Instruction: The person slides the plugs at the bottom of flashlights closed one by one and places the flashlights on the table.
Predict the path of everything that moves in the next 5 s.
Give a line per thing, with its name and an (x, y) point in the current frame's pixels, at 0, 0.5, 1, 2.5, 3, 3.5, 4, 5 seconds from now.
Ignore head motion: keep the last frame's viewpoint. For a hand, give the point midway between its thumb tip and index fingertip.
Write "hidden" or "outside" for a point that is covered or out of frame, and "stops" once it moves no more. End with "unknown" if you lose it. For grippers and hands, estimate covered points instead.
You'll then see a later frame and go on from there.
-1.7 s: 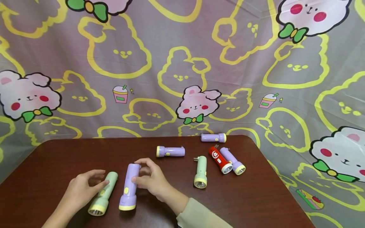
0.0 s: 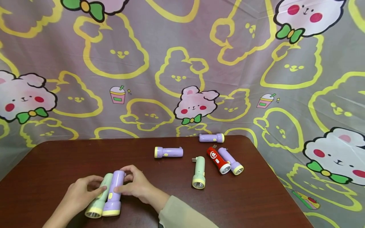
right hand: (116, 182) (116, 181) (116, 182) (119, 182) (121, 181) (130, 177) (142, 171) (173, 159)

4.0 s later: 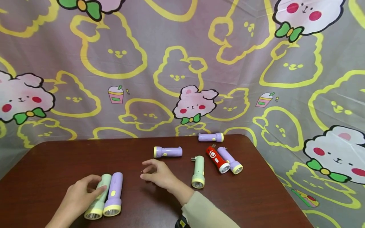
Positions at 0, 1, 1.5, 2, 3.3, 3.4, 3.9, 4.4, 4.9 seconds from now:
right hand: (141, 171) (172, 159) (189, 159) (198, 161) (196, 164) (197, 164) (198, 163) stops

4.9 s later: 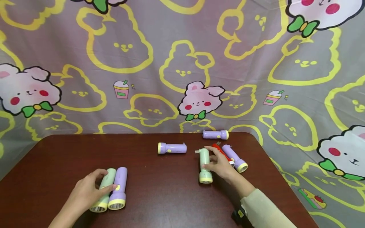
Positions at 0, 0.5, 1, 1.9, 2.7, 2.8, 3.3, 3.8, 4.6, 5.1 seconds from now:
mint green flashlight with yellow rim: (205, 166) (204, 166) (201, 168) (193, 172) (183, 175) (182, 176) (174, 178) (169, 180) (166, 179) (165, 179)
left hand: (112, 180) (112, 180) (112, 180) (112, 181) (112, 180) (112, 181) (112, 177) (114, 165) (150, 162) (158, 164)
right hand: (203, 157) (202, 157) (200, 159) (192, 163) (182, 166) (180, 167) (172, 169) (167, 170) (164, 169) (163, 170)

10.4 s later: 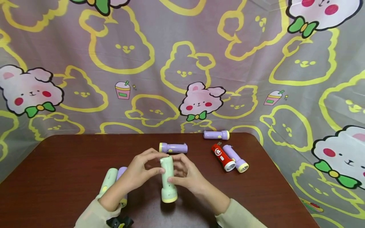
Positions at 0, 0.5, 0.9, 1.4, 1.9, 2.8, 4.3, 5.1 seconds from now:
mint green flashlight with yellow rim: (168, 180) (166, 177) (165, 177) (163, 178) (159, 179) (149, 182) (137, 185) (135, 185)
left hand: (167, 164) (165, 162) (159, 162) (146, 160) (129, 164) (121, 173) (123, 176) (123, 177)
right hand: (167, 170) (166, 167) (164, 167) (162, 166) (158, 167) (147, 171) (132, 175) (132, 175)

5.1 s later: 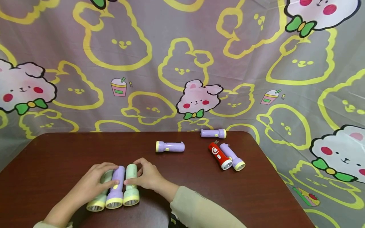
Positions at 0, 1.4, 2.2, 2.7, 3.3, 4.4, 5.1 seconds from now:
right hand: (128, 174) (136, 174) (152, 170) (165, 164) (178, 155) (179, 148) (179, 150)

